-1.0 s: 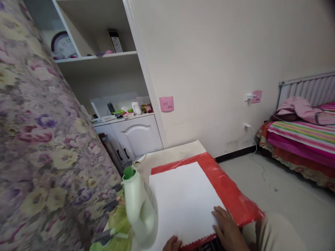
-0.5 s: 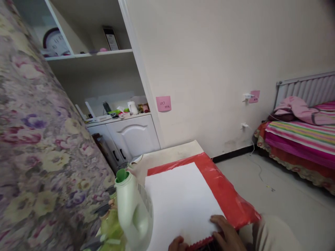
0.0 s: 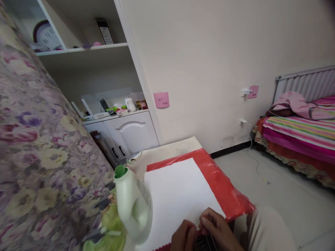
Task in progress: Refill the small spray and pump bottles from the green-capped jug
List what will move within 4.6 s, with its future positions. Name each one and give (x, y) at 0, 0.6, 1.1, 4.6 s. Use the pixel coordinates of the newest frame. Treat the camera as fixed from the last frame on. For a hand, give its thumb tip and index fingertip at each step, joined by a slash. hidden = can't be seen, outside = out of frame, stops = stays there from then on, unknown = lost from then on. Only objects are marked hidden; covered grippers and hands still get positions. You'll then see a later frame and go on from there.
translucent yellow-green spray bottle: (111, 243) (111, 243) (111, 243) outside
grey and pale green trigger spray head with tube: (98, 234) (98, 234) (98, 234) (156, 216)
left hand: (195, 225)/(196, 236) (159, 187)/(176, 203) (154, 185)/(172, 202) (153, 231)/(163, 220)
right hand: (201, 218)/(202, 224) (194, 175)/(188, 208) (190, 173)/(187, 202) outside/(160, 241)

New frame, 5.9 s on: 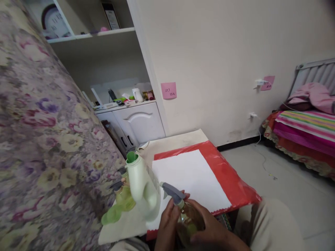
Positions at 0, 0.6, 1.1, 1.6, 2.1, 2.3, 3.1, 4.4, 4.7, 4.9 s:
pale green detergent jug: (142, 186) (142, 186) (142, 186) (142, 186) (142, 186) (142, 186) (142, 186) (129, 183) stops
translucent yellow-green spray bottle: (189, 224) (192, 221) (193, 216) (193, 192) (189, 188) stops
grey and pale green trigger spray head with tube: (174, 193) (171, 192) (161, 186) (148, 186) (165, 189) (175, 187) (205, 168) (211, 172) stops
left hand: (178, 204)/(182, 195) (181, 199)/(182, 196) (172, 189)/(174, 190) (161, 186)/(160, 187) (175, 192)/(173, 191) (184, 191)/(180, 187) (208, 207)/(207, 201) unknown
right hand: (194, 249)/(182, 200) (197, 247)/(184, 201) (196, 240)/(189, 199) (194, 204)/(194, 180) (191, 200)/(193, 177) (202, 191)/(198, 182) (210, 178)/(210, 184) (132, 212)/(134, 201) (129, 207)/(132, 199) (135, 198)/(139, 198)

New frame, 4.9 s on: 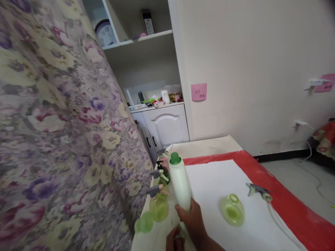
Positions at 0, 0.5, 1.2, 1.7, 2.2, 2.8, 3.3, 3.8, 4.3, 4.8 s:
pale green detergent jug: (181, 190) (201, 199) outside outside outside outside outside (314, 236) (301, 226) (302, 225)
translucent yellow-green spray bottle: (232, 210) (232, 210) (232, 210) (248, 189) (247, 184) (229, 206) (233, 210) (231, 210) stops
right hand: (177, 206)/(179, 206) (202, 199)/(207, 205) outside outside outside outside outside (320, 242)/outside (306, 232)/(326, 241) (306, 228)/(324, 235)

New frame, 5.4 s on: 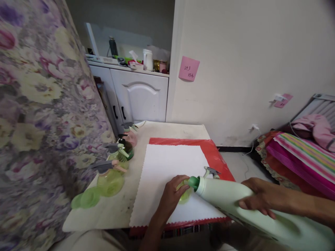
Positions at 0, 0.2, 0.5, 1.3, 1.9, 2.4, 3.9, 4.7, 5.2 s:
right hand: (240, 206)/(249, 209) (240, 204)/(248, 207) (239, 204)/(249, 206) (240, 204)/(244, 204) (240, 204)/(246, 205) (240, 204)/(245, 204) (240, 204)/(247, 205) stops

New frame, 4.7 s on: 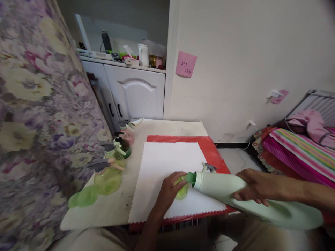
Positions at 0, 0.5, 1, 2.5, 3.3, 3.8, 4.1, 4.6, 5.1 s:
pale green detergent jug: (247, 199) (247, 199) (247, 199) (246, 200) (234, 189) (210, 169) (205, 170) stops
right hand: (237, 198)/(244, 199) (236, 198)/(244, 199) (237, 198)/(244, 200) (236, 199)/(242, 199) (245, 183)/(253, 196) (219, 174)/(220, 184) (210, 177)/(208, 176) (221, 168)/(221, 175) (223, 170)/(227, 178)

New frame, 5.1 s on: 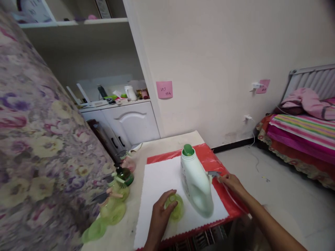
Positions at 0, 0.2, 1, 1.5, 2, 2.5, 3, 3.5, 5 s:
translucent yellow-green spray bottle: (175, 208) (168, 216) (167, 220) (167, 218) (167, 220) (167, 220) (168, 221) (169, 220) (170, 223)
grey and pale green trigger spray head with tube: (215, 175) (229, 169) (170, 170) (165, 187) (164, 199) (165, 196) (166, 198) (166, 197) (169, 195)
left hand: (176, 201)/(176, 192) (170, 207)/(171, 198) (168, 212)/(168, 200) stops
right hand: (218, 177)/(224, 184) (232, 174)/(234, 182) (165, 183)/(170, 181) (165, 198)/(169, 193) (165, 209)/(167, 202) (164, 207)/(170, 202) (165, 208)/(170, 205) (163, 211)/(165, 199) (167, 209)/(167, 205)

